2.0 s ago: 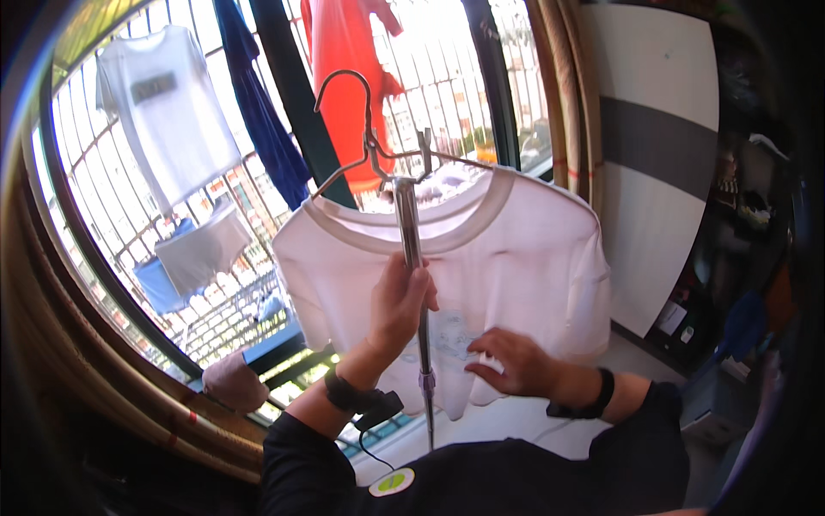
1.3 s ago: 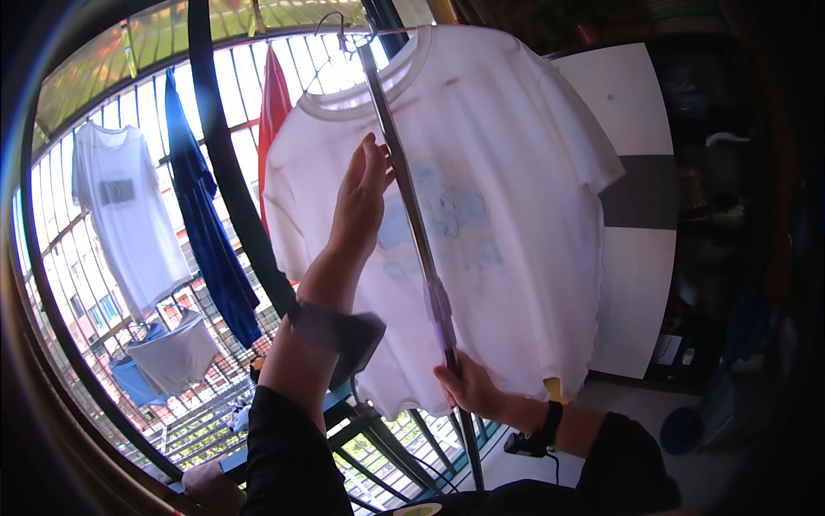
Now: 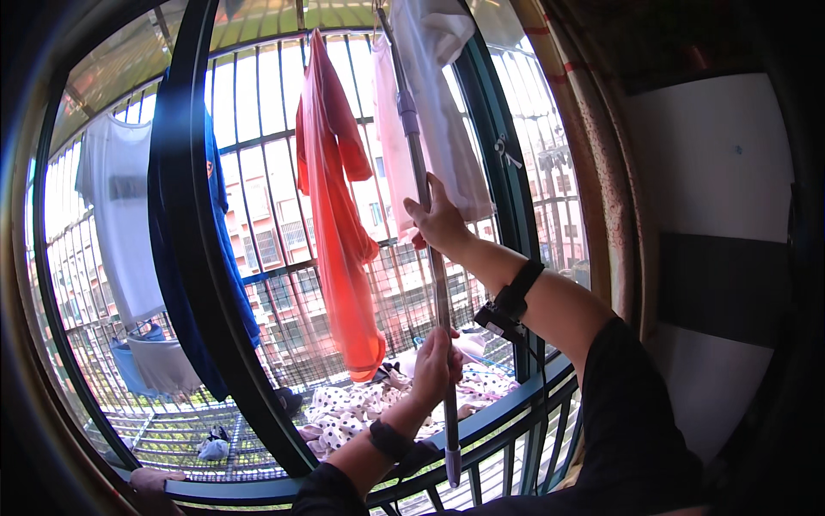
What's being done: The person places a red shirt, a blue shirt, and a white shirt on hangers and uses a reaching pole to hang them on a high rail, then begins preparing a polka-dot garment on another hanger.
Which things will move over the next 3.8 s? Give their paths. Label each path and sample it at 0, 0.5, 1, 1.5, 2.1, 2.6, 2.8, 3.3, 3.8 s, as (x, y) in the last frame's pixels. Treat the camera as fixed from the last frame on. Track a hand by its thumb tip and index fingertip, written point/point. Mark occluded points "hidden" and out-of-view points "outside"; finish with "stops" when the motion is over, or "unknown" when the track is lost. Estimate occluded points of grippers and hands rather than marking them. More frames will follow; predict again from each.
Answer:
white T-shirt on a hanger: (432, 116) (417, 110) (432, 109) (420, 134) (420, 134) hidden hidden hidden hidden
metal reaching pole: (427, 226) (432, 220) (439, 217) (433, 242) (418, 270) (404, 372) (370, 420) outside hidden
left hand: (438, 328)/(455, 335) (438, 268)/(455, 287) (445, 249)/(462, 269) (445, 284)/(459, 302) (440, 369)/(448, 380) (453, 471)/(451, 471) (430, 515)/(425, 512) outside/(196, 515) unknown
right hand: (407, 203)/(428, 178) (412, 198)/(429, 169) (416, 187)/(430, 157) (413, 225)/(424, 194) (402, 242)/(405, 246) (387, 252)/(379, 267) (373, 294)/(349, 300) outside unknown

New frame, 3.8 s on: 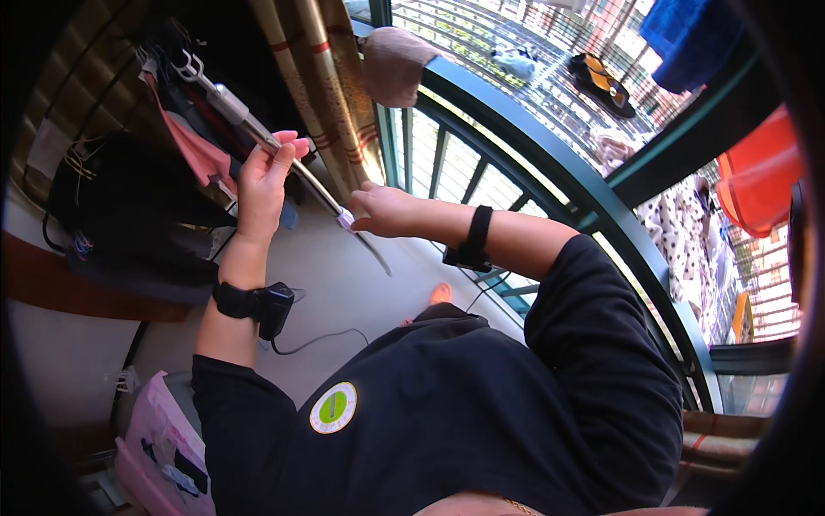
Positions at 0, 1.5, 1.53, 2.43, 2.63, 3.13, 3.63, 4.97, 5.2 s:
metal reaching pole: (313, 184) (323, 164) (324, 163) hidden hidden hidden hidden hidden hidden
white garment with black polka dots: (683, 252) (683, 252) (683, 252) (683, 252) (683, 252) (683, 252) (692, 257) (673, 298) (645, 293)
left hand: (288, 144)/(296, 134) (332, 88)/(329, 86) (330, 89)/(328, 87) (659, 253)/(660, 257) (695, 250)/(693, 248) (677, 228)/(702, 209) (691, 162)/(693, 157) (656, 323)/(660, 302) (665, 295)/(663, 265)
right hand: (355, 228)/(354, 207) (446, 220)/(449, 214) (448, 221)/(450, 214) (573, 405)/(575, 397) (577, 411)/(578, 403) (665, 394)/(668, 387) (715, 335)/(713, 333) (672, 385)/(671, 369) (711, 281)/(710, 277)

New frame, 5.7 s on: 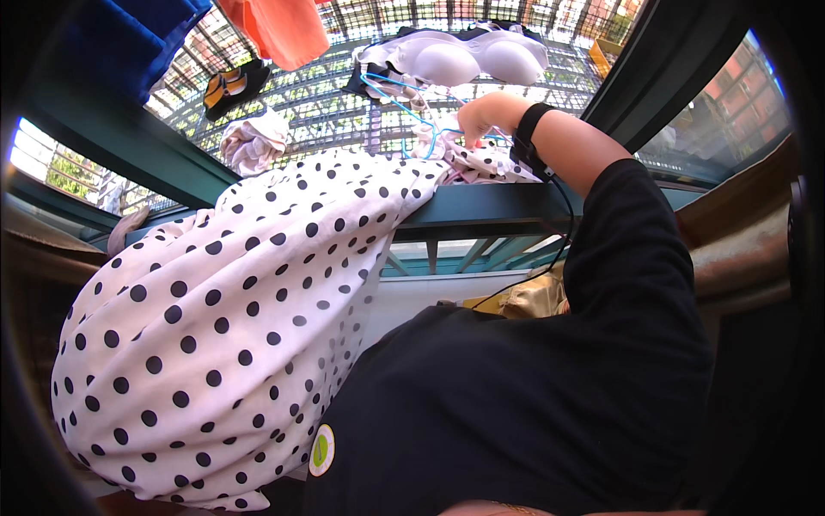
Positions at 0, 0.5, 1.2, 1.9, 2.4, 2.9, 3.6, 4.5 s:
white garment with black polka dots: hidden hidden hidden hidden (217, 390) (216, 410) (216, 444) (192, 466)
blue wire hanger: (419, 116) (481, 56) (369, 139) (417, 89) (308, 229) (210, 415) (168, 453) (178, 437)
right hand: (469, 153)/(475, 140) outside (420, 158)/(432, 159) (428, 65)/(447, 78) outside/(615, 49) (235, 404)/(233, 392) (149, 419)/(155, 418) (176, 417)/(176, 399)

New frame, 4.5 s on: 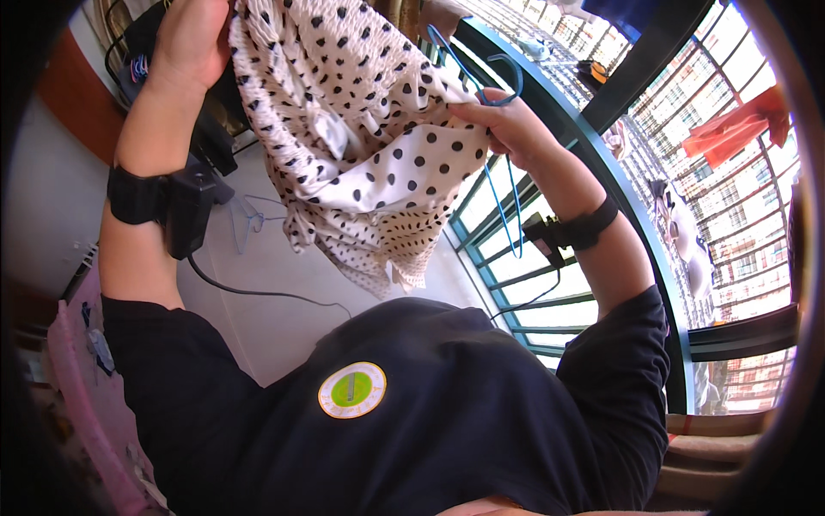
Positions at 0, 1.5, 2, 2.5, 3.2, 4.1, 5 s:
white garment with black polka dots: (355, 135) (387, 130) (439, 116) (429, 118) (408, 153) (409, 156) (394, 106)
blue wire hanger: (490, 123) (556, 84) (565, 64) (587, 81) (580, 124) (581, 135) (576, 90)
left hand: outside (280, 12)/(302, 8) (394, 160)/(408, 119) (327, 148)/(319, 129) (272, 163)/(276, 156) (223, 59)/(245, 62) (296, 17)/(344, 8)
right hand: (451, 111)/(464, 111) outside unknown

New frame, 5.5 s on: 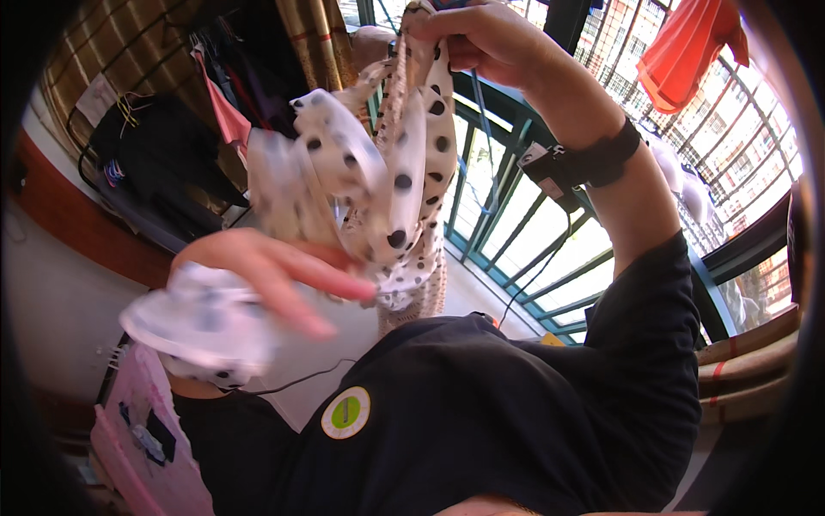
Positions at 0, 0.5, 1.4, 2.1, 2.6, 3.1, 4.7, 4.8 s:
white garment with black polka dots: (380, 187) (379, 203) (357, 174) (337, 151) (351, 144) (346, 187) (295, 209) (304, 215)
blue wire hanger: (477, 103) (466, 119) (455, 108) (515, 49) (486, 61) (452, 87) (329, 191) (306, 195)
left hand: (252, 268)/(315, 227) (354, 263)/(380, 191) (135, 35)/(177, 21) (72, 56)/(97, 47) unknown
right hand: (402, 27)/(404, 22) (406, 32)/(403, 28) outside/(405, 14) outside outside outside (301, 175)/(284, 169) (286, 178)/(268, 169)

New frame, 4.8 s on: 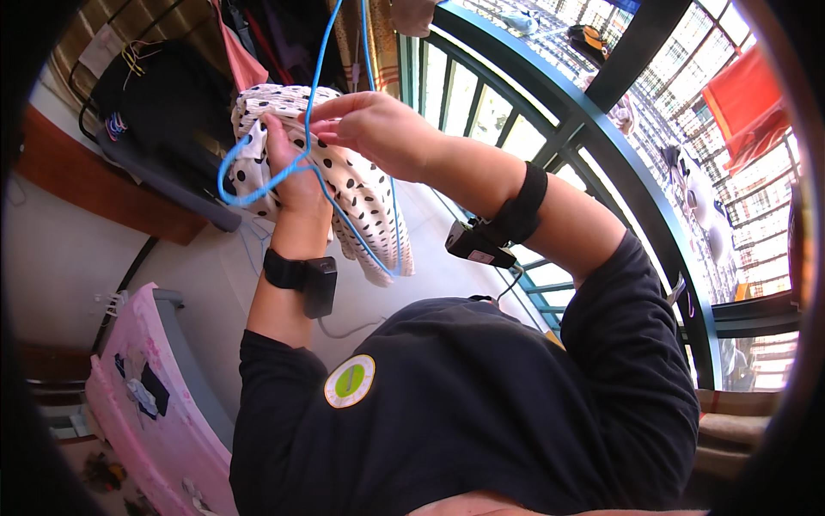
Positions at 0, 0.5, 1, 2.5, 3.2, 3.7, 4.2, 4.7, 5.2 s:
white garment with black polka dots: (335, 168) (371, 189) (400, 191) (423, 219) (384, 223) (381, 216) (393, 192) (422, 173) (394, 192)
blue wire hanger: (342, 148) (382, 194) (402, 170) (303, 133) (284, 149) (280, 162) (259, 152) (309, 94) (300, 124)
left hand: (265, 115)/(306, 95) (316, 132)/(364, 117) (344, 165)/(378, 153) (287, 71)/(283, 102) (324, 38)/(304, 71) (302, 104)/(289, 131) (282, 40)/(267, 76) (306, 46)/(294, 74) (328, 48)/(309, 78)
right hand: (324, 129)/(306, 116) (352, 193)/(375, 151) (381, 137)/(384, 138) (583, 195)/(559, 188) (489, 177)/(498, 194) (415, 78)/(409, 78) (488, 51)/(482, 60) (512, 90)/(487, 97) (480, 130)/(483, 134)

